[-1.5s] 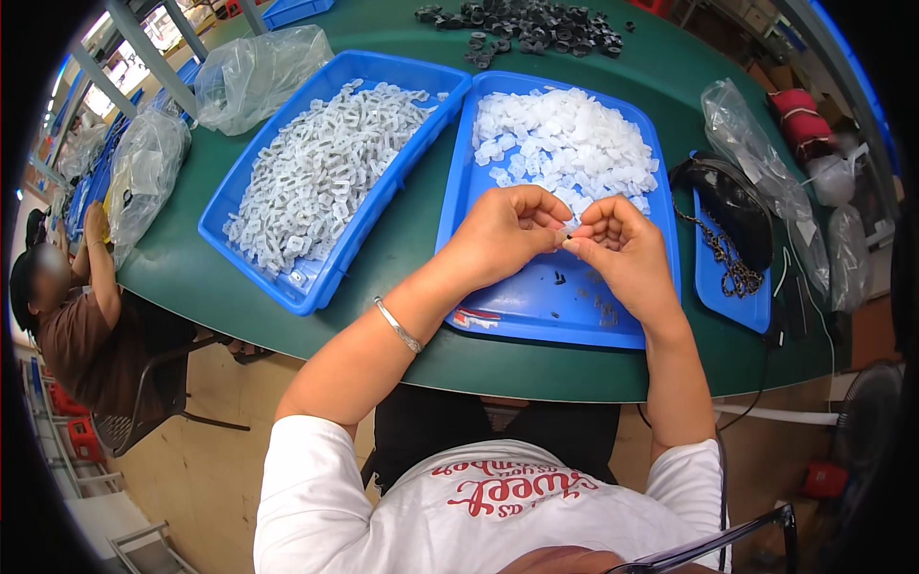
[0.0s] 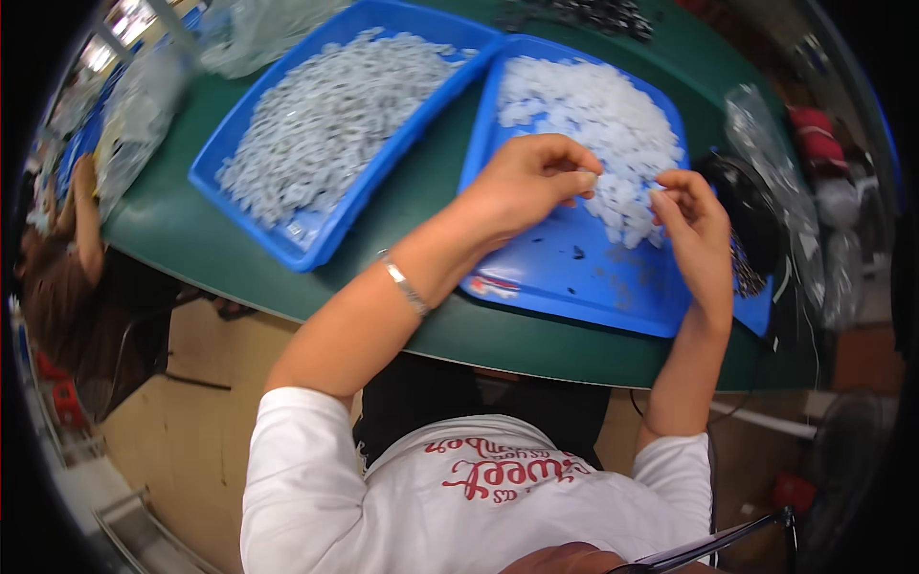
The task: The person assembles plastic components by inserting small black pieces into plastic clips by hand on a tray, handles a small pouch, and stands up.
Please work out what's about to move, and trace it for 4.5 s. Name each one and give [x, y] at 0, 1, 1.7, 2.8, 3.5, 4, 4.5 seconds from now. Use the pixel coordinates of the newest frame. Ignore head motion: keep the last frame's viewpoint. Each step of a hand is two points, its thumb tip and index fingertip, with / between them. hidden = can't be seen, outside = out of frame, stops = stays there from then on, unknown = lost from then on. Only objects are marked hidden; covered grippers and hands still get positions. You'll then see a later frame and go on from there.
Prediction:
translucent white plastic clip: [593, 181] [582, 192] [582, 201] [582, 212] [596, 210] stops
left hand: [595, 180]/[598, 171] [583, 194]/[587, 180] [587, 202]/[589, 190] [583, 213]/[589, 205] [595, 209]/[597, 200] [597, 206]/[601, 189] [597, 204]/[604, 183]
right hand: [656, 196]/[656, 186] [641, 269]/[646, 263] [611, 254]/[619, 251] [596, 251]/[602, 247] [619, 218]/[619, 210] [611, 214]/[616, 211] [610, 207]/[617, 206]

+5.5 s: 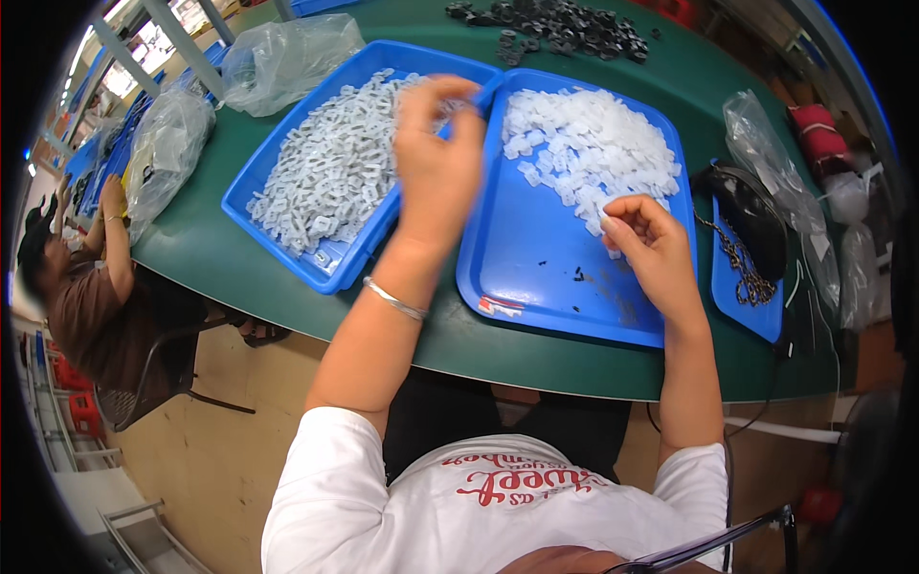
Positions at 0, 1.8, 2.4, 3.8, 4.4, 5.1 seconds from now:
translucent white plastic clip: hidden [575, 223] [586, 225] [588, 222] [596, 223] [591, 217]
left hand: [482, 112]/[481, 99] [566, 225]/[575, 208] [579, 218]/[579, 226] [586, 224]/[585, 218] [592, 224]/[592, 219] [588, 215]/[586, 204]
right hand: [608, 223]/[607, 217] [594, 247]/[590, 235] [599, 234]/[598, 222] [601, 234]/[603, 219] [605, 227]/[613, 211] [612, 231]/[613, 209]

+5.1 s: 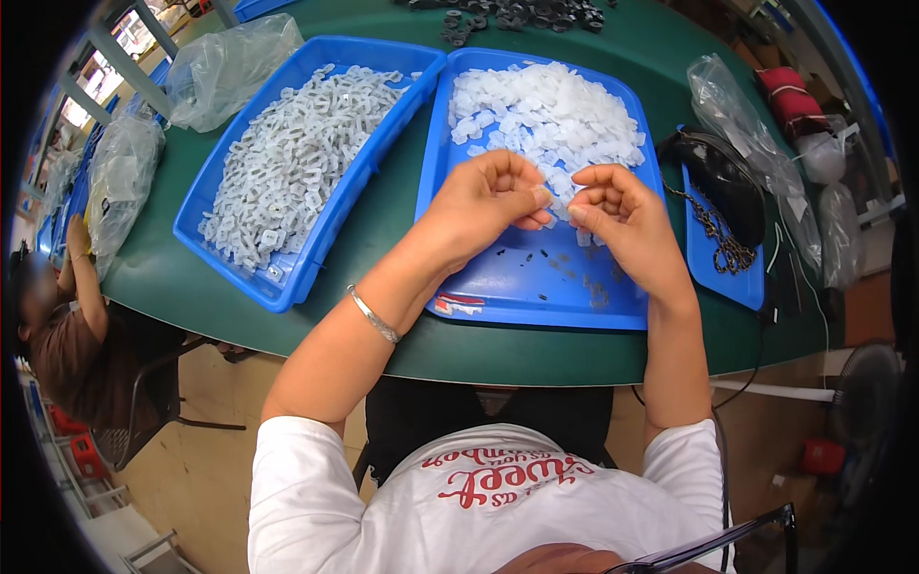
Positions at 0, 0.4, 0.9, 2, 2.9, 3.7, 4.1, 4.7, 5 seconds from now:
translucent white plastic clip: [550, 198] [526, 169] [531, 186] [535, 203] [551, 208] [554, 208] [553, 207] hidden hidden
left hand: [546, 197]/[544, 184] [530, 172]/[527, 156] [530, 185]/[532, 172] [535, 201]/[539, 189] [545, 215]/[555, 192] [549, 207]/[552, 183] [546, 201]/[549, 181] [375, 85]/[363, 66] [500, 163]/[507, 143]
right hand: [575, 212]/[575, 187] [569, 262]/[568, 249] [556, 265]/[560, 257] [560, 243]/[552, 234] [564, 211]/[564, 206] [561, 211]/[565, 201] [566, 209]/[564, 202] [555, 237]/[555, 230] [545, 251]/[548, 245]

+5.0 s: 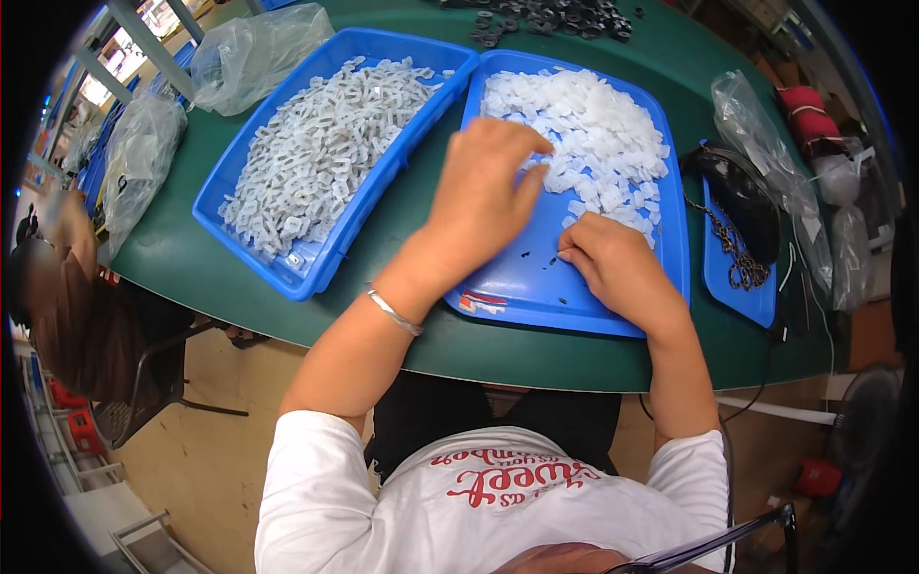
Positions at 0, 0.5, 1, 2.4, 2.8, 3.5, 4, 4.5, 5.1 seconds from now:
translucent white plastic clip: hidden hidden hidden [579, 212] [569, 192] [587, 204] [597, 204] [580, 209] [579, 205]
small black insert: hidden hidden hidden [580, 216] [584, 213] [590, 207] [597, 207] [590, 208] [582, 208]
left hand: [531, 165]/[540, 145] [556, 231]/[567, 222] [564, 228]/[569, 221] [571, 212]/[580, 195] [565, 199]/[564, 194] [588, 210]/[586, 207] [600, 210]/[597, 213] [582, 212]/[574, 210] [577, 208]/[579, 189]
right hand: [569, 255]/[572, 249] [610, 211]/[604, 204] [609, 208]/[608, 212] [589, 217]/[590, 215] [597, 207]/[595, 207] [599, 205]/[597, 205] [605, 200]/[602, 195] [592, 211]/[584, 209] [592, 210]/[585, 208]

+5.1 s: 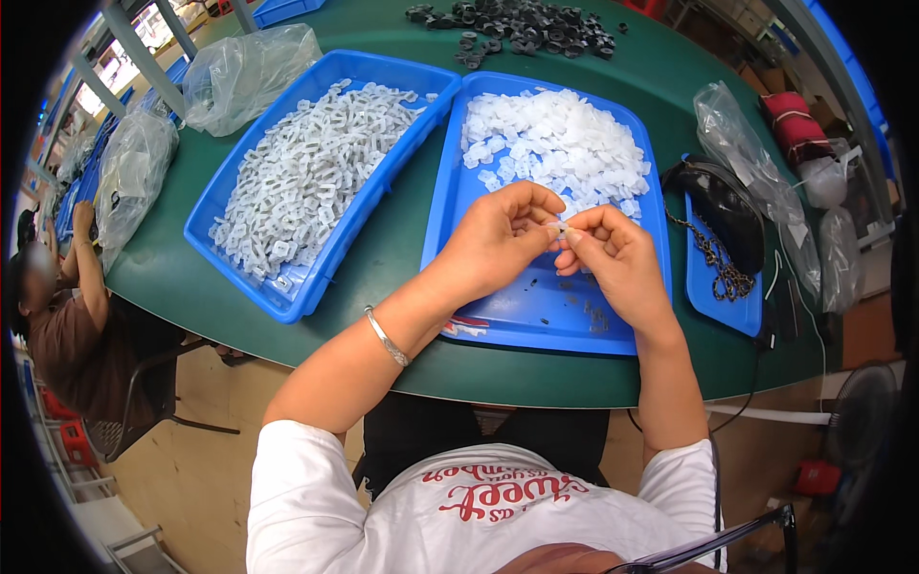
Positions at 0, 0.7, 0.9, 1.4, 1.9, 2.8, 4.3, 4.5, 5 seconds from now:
translucent white plastic clip: [559, 228] [558, 232] [559, 234] [560, 236] [534, 195] [535, 211] [554, 231] [557, 239] [559, 247]
small black insert: [561, 231] [558, 234] [561, 235] [560, 239] [538, 198] [539, 215] [556, 238] [557, 243] [559, 249]
left hand: [557, 231]/[559, 212] [551, 240]/[559, 221] [553, 237]/[558, 216] [554, 244]/[559, 226] [533, 198]/[540, 184] [538, 216]/[539, 201] [546, 235]/[548, 217] [551, 246]/[555, 228] [550, 252]/[559, 232]
right hand: [571, 232]/[565, 230] [568, 237]/[566, 235] [570, 237]/[569, 234] [566, 242]/[567, 238] [555, 266]/[557, 259] [596, 283]/[600, 277] [570, 246]/[569, 230] [567, 253]/[571, 231] [570, 250]/[579, 231]

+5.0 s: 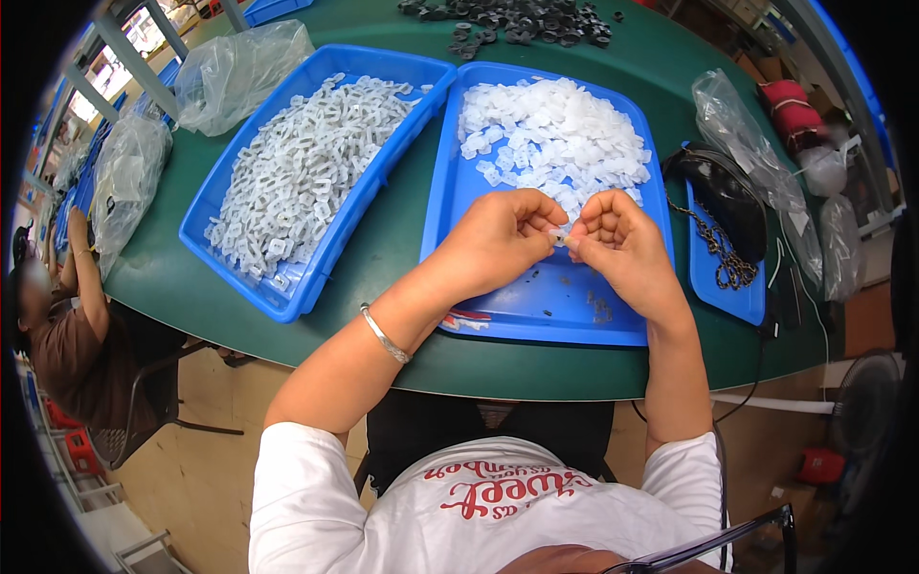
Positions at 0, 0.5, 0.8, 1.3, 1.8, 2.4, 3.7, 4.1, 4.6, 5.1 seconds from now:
translucent white plastic clip: [560, 237] [559, 232] [559, 231] [561, 229] [560, 229] [555, 191] hidden hidden hidden hidden
translucent white plastic clip: hidden hidden hidden hidden hidden hidden [540, 214] [549, 218] [554, 225] [560, 235]
left hand: [552, 242]/[560, 222] [551, 238]/[557, 217] [553, 237]/[557, 214] [557, 227]/[558, 210] [554, 225]/[559, 211] [543, 201]/[541, 185] [540, 222]/[539, 209] [544, 211]/[552, 216] [549, 223]/[560, 216] [556, 243]/[571, 216]

